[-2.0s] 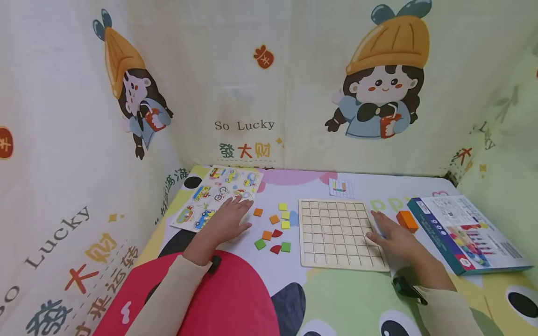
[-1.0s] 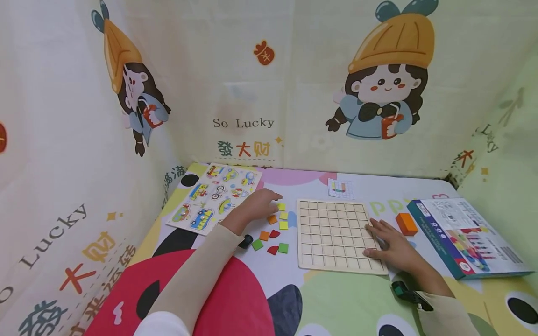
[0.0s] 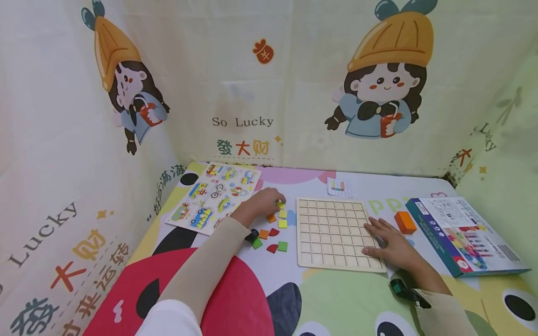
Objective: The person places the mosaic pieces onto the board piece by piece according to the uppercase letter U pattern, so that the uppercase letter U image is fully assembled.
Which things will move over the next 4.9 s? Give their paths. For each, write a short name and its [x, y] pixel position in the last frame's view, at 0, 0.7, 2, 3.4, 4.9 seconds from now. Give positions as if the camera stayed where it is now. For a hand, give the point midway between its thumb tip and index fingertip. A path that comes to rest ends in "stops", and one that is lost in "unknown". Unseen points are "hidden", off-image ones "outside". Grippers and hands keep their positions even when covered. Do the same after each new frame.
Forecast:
yellow square tile: [281, 203] [286, 203] [311, 208] stops
left hand: [283, 208] [289, 206] [315, 211] [311, 212] [286, 226]

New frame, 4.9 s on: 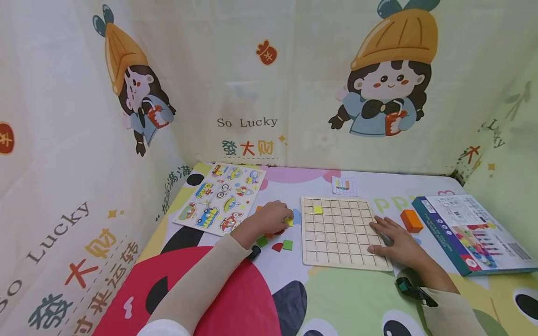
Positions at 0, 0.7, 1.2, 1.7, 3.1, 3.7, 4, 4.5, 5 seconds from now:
yellow square tile: [290, 222] [304, 216] [313, 216] [319, 217] stops
left hand: [291, 225] [305, 220] [315, 218] [322, 219] [306, 215] [293, 212] [292, 216] [292, 217] [298, 219]

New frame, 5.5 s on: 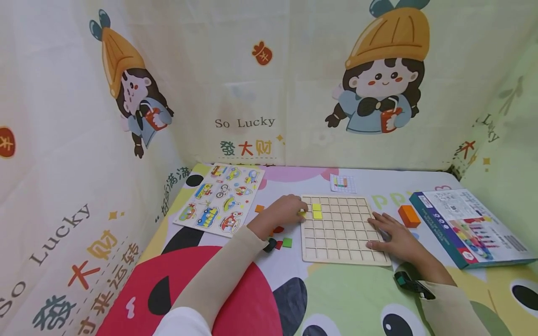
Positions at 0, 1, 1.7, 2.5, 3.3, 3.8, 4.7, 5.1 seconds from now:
yellow square tile: [303, 214] [317, 218] [320, 221] stops
left hand: [307, 219] [321, 224] [323, 227] [319, 226] [279, 232] [281, 230] [286, 234] [284, 233]

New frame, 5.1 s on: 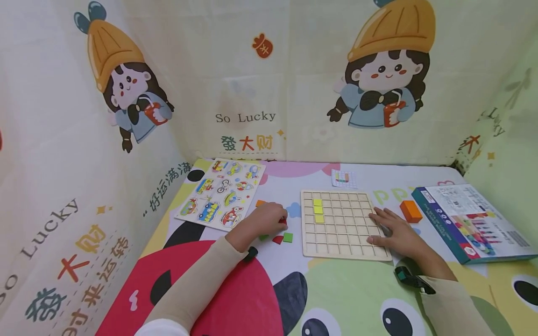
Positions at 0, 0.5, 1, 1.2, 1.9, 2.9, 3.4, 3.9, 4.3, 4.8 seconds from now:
red quarter-circle tile: [282, 220] [291, 219] [306, 220] [310, 221] [321, 225] stops
left hand: [285, 229] [293, 227] [308, 227] [313, 228] [323, 232] [314, 231] [294, 230] [274, 235] [267, 239] [260, 240]

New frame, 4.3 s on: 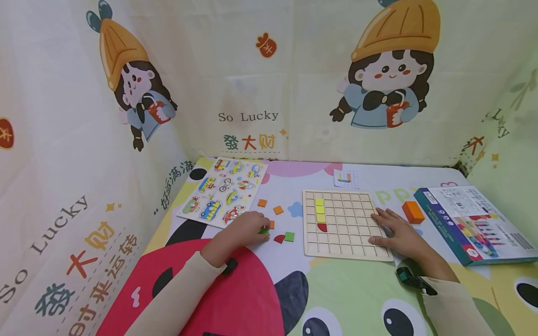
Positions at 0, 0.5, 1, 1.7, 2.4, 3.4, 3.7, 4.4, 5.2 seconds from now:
green square tile: [264, 231] [261, 232] [263, 233] [287, 229] [312, 225] [331, 226] stops
left hand: [268, 238] [262, 239] [264, 239] [290, 234] [314, 230] [332, 231] [335, 231] [335, 232] [312, 235]

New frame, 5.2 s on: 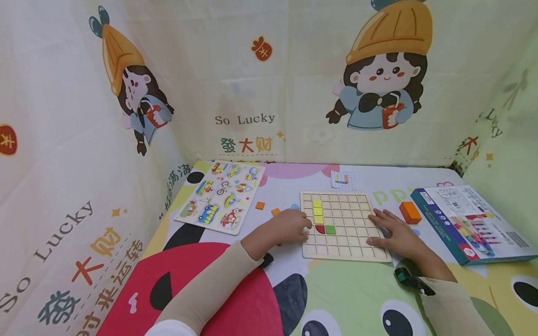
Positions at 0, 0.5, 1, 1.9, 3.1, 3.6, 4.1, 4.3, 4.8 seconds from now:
green square tile: hidden hidden [288, 237] [288, 236] [319, 229] [329, 226] [337, 226] [340, 225] [342, 227]
left hand: [309, 236] [298, 241] [292, 245] [292, 243] [323, 236] [335, 233] [342, 232] [344, 233] [346, 234]

